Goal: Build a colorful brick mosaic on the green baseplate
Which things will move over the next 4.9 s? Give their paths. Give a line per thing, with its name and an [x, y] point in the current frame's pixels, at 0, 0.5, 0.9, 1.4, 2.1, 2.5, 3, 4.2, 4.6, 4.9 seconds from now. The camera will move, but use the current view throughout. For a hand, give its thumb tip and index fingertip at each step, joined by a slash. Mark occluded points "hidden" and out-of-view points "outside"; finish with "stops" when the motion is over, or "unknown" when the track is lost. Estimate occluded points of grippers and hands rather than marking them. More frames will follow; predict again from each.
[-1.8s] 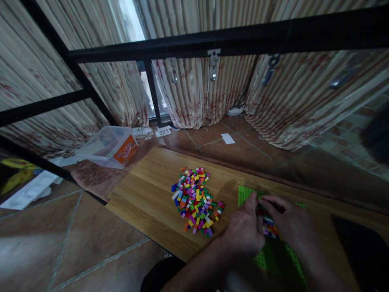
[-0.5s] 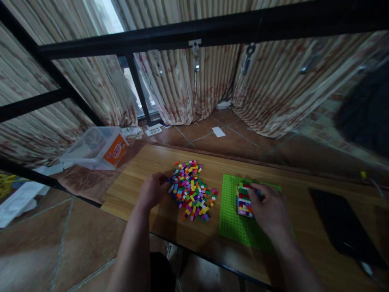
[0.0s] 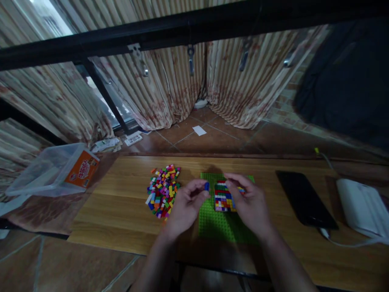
dark blue brick: [207, 186] [224, 184] [238, 173] [228, 177] hidden hidden hidden hidden hidden hidden
left hand: [210, 193]/[210, 186] [225, 184]/[228, 191] [210, 178]/[209, 178] [215, 182]/[212, 176] [214, 184]/[215, 178] [214, 184]/[214, 176] [215, 185]/[215, 177] [167, 195]/[172, 185] [168, 196]/[172, 188] [166, 196]/[170, 189]
right hand: [229, 182]/[223, 176] [224, 187]/[218, 184] [240, 176]/[236, 171] [230, 179]/[226, 175] [222, 182]/[216, 180] [223, 180]/[218, 179] [221, 180]/[217, 181] [228, 183]/[226, 182] [225, 186]/[222, 185] [232, 181]/[230, 181]

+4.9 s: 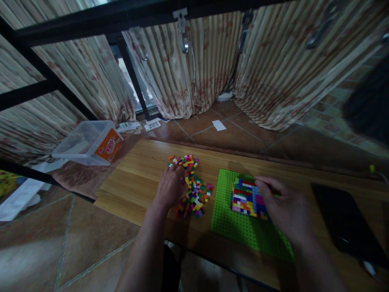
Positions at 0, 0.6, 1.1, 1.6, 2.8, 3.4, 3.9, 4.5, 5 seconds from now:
yellow brick: hidden [216, 184] [232, 185] [236, 185] hidden [238, 182] stops
left hand: [182, 183]/[187, 178] [218, 189]/[218, 187] [233, 191]/[237, 185] [236, 189]/[239, 186] [241, 191]/[237, 184] [243, 190]/[236, 178] [174, 163]/[176, 162] [171, 187]/[171, 188] [173, 184]/[174, 187]
right hand: [259, 183]/[254, 182] [261, 181]/[254, 180] [261, 183]/[253, 181] [264, 184]/[255, 181] [250, 188]/[235, 184] [252, 188]/[238, 183] [254, 188]/[246, 184] [251, 190]/[245, 186] [250, 190]/[243, 185]

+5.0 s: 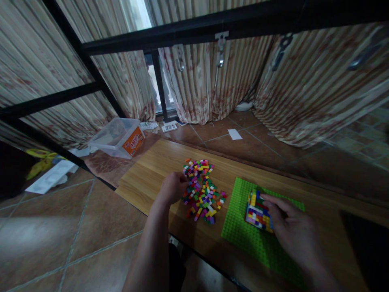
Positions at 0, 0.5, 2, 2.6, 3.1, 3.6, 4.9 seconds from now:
red brick: hidden hidden [294, 201] [266, 194] [262, 196] [262, 194] hidden
light blue brick: hidden hidden [240, 193] [242, 195] [243, 201] [245, 202] [254, 198]
left hand: [188, 185]/[188, 187] [197, 175]/[196, 180] [242, 191]/[246, 193] [246, 192]/[245, 197] [247, 197]/[251, 196] [247, 196]/[253, 197] [259, 197]/[253, 202]
right hand: [268, 204]/[260, 198] [266, 202]/[258, 197] [297, 197]/[299, 185] [270, 197]/[269, 192] [269, 195]/[260, 193] [263, 195]/[257, 190] [251, 203]/[246, 194]

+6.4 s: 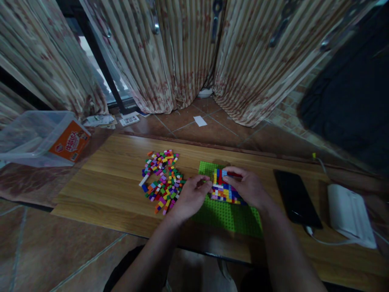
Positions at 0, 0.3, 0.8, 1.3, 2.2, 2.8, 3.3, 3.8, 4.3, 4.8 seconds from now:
small yellow brick: hidden hidden [199, 185] [203, 187] [190, 211] stops
left hand: [213, 182]/[213, 183] [214, 183]/[215, 183] [193, 164]/[204, 170] [193, 163]/[211, 170] [210, 176]/[210, 178] [210, 176]/[210, 179] [187, 166]/[186, 165] [157, 164]/[161, 158] [168, 170]/[171, 164] [161, 176]/[168, 177]
right hand: [224, 177]/[221, 172] [224, 177]/[220, 172] [230, 174]/[229, 165] [206, 189]/[200, 187] [233, 171]/[230, 174] [231, 171]/[227, 174] [252, 166]/[247, 164] [253, 168]/[249, 170] [249, 171]/[246, 172] [245, 171]/[244, 171]

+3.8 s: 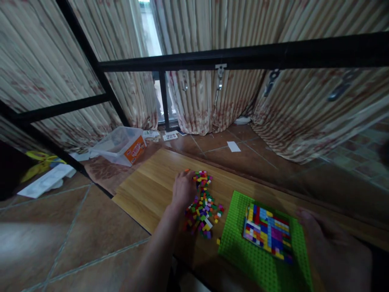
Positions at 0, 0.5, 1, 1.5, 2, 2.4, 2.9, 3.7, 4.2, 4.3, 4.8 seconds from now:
left hand: [192, 181]/[196, 176] [201, 189]/[204, 184] [194, 193]/[200, 196] [203, 189]/[211, 179] [200, 188]/[205, 183] [199, 188]/[206, 185] [213, 190]/[213, 183] [261, 220]/[259, 200] [263, 216]/[258, 211] [264, 217]/[258, 212] [261, 215]/[256, 211]
right hand: [304, 216]/[298, 216] [298, 218]/[293, 218] [293, 216]/[290, 216] [296, 216]/[291, 214] [295, 215]/[289, 215] [290, 214]/[284, 214] [288, 213]/[283, 214] [263, 212]/[257, 209] [263, 214]/[258, 219] [264, 215]/[258, 220] [281, 214]/[274, 214]

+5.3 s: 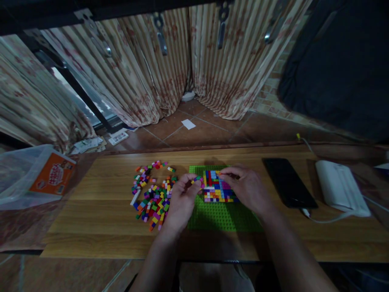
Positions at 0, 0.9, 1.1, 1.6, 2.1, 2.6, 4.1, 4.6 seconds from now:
handful of colorful bricks: [197, 181] [198, 182] [199, 182] [199, 182] [198, 183] [199, 184] [205, 185] [200, 189]
right hand: [221, 174]/[218, 176] [219, 174]/[217, 176] [219, 174]/[218, 177] [221, 175]/[218, 178] [222, 172]/[220, 174] [219, 173]/[218, 175] [205, 183]/[205, 189] [225, 174]/[220, 176]

